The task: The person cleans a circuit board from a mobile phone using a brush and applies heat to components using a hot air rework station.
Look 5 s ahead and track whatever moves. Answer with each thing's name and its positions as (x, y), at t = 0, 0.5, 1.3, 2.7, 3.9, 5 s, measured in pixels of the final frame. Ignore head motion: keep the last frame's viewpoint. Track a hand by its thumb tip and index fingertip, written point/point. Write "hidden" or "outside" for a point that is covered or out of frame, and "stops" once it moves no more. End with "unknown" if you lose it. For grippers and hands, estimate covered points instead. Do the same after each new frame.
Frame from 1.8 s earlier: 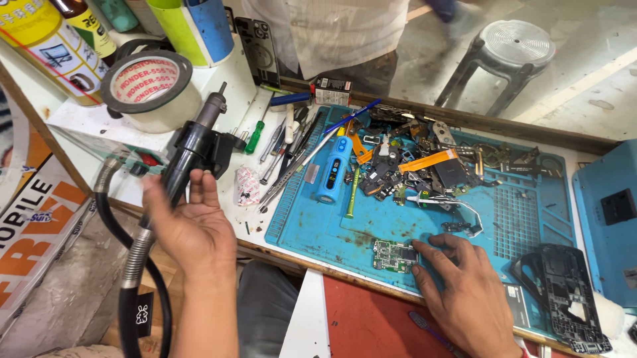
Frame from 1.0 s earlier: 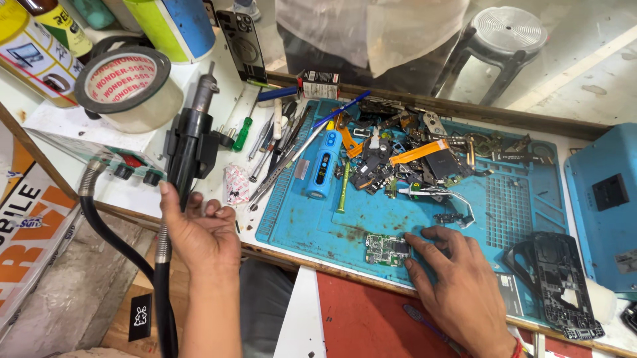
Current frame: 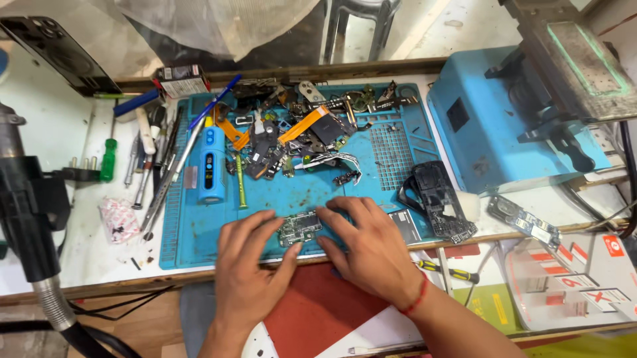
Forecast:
purple-handled brush: (365, 276) (380, 275) (340, 243) (329, 245) (335, 225) (343, 226)
right hand: (323, 239)/(320, 210) (393, 288)/(397, 277) (365, 275)/(346, 249) (355, 277)/(339, 249) (359, 270)/(335, 240) (371, 274)/(349, 245)

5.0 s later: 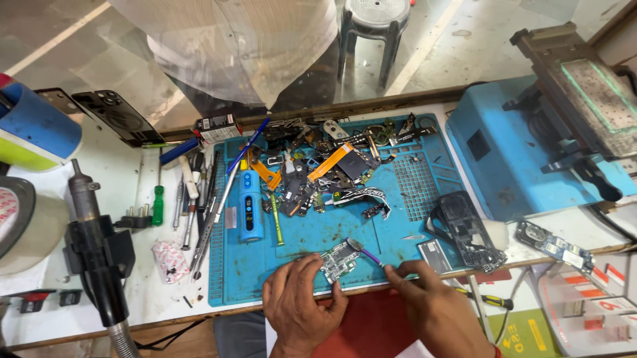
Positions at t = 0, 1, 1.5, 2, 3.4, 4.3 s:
purple-handled brush: (378, 263) (368, 285) (365, 267) (375, 286) (367, 286) (367, 257)
right hand: (410, 308)/(386, 281) (394, 323)/(375, 291) (385, 308)/(375, 282) (396, 317)/(375, 286) (405, 308)/(380, 288) (401, 301)/(382, 275)

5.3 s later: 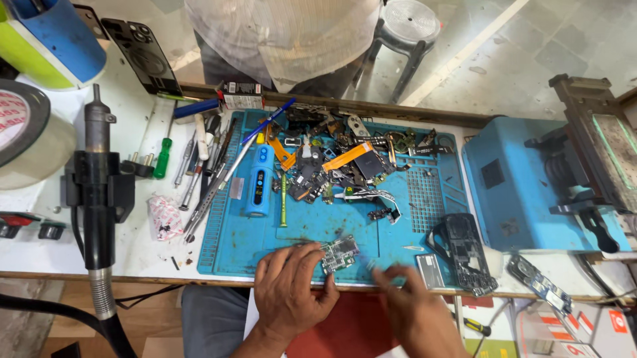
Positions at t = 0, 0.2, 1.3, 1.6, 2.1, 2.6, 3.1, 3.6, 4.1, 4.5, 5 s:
purple-handled brush: (367, 263) (370, 269) (361, 278) (359, 282) (350, 287) (368, 279) (360, 291) (344, 289) (343, 293) (347, 283) (356, 287)
right hand: (389, 309)/(368, 280) (392, 311)/(370, 284) (392, 314)/(368, 285) (390, 316)/(369, 284) (383, 314)/(358, 285) (391, 312)/(377, 285) (377, 320)/(365, 292) (381, 318)/(360, 289) (381, 318)/(360, 289) (376, 313)/(358, 285) (390, 316)/(367, 288)

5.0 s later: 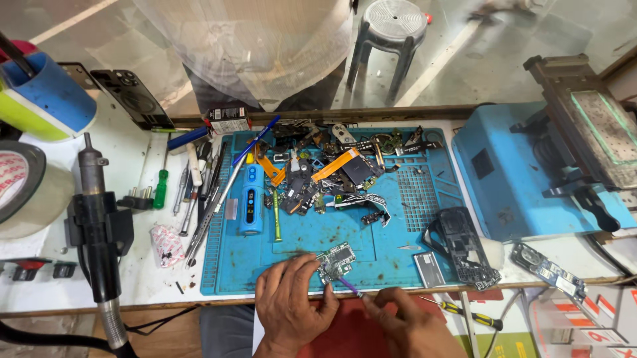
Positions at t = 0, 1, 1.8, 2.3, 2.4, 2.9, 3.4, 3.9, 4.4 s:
purple-handled brush: (358, 293) (359, 268) (364, 270) (365, 288) (349, 299) (361, 286) (360, 282) (372, 267) (369, 279)
right hand: (394, 319)/(368, 293) (384, 309)/(372, 284) (374, 314)/(366, 287) (382, 322)/(363, 297) (384, 321)/(363, 299) (391, 311)/(366, 284) (384, 317)/(363, 289) (389, 313)/(373, 288) (393, 321)/(368, 300)

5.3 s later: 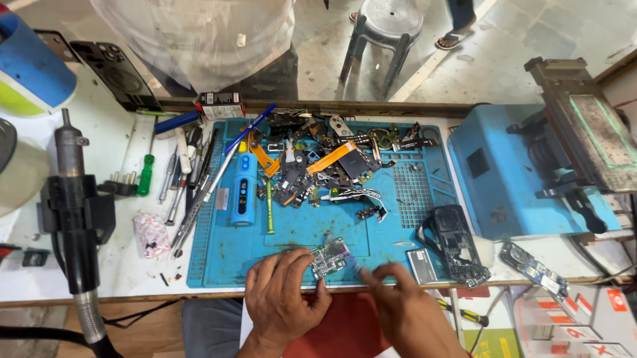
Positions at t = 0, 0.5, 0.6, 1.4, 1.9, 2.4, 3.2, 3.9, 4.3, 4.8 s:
purple-handled brush: (358, 267) (364, 266) (350, 291) (360, 285) (351, 288) (347, 286) (368, 245) (350, 251) (365, 229) (366, 228)
right hand: (376, 304)/(363, 277) (383, 310)/(364, 284) (383, 313)/(363, 289) (380, 308)/(364, 282) (379, 310)/(361, 287) (368, 304)/(356, 281) (394, 258)/(368, 251) (385, 254)/(356, 250) (398, 242)/(369, 240) (402, 240)/(368, 238)

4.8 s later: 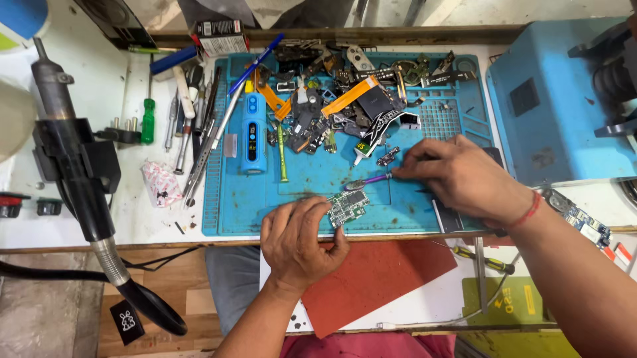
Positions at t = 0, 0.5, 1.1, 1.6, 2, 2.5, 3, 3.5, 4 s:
purple-handled brush: (386, 176) (382, 179) (384, 181) (372, 212) (381, 235) (381, 240) (388, 221) (377, 217) (378, 219)
right hand: (426, 189)/(388, 187) (420, 193)/(384, 187) (424, 193)/(389, 186) (401, 250)/(383, 222) (397, 262)/(388, 237) (406, 264)/(385, 234) (409, 263)/(390, 235) (396, 263)/(379, 235) (391, 260)/(378, 232)

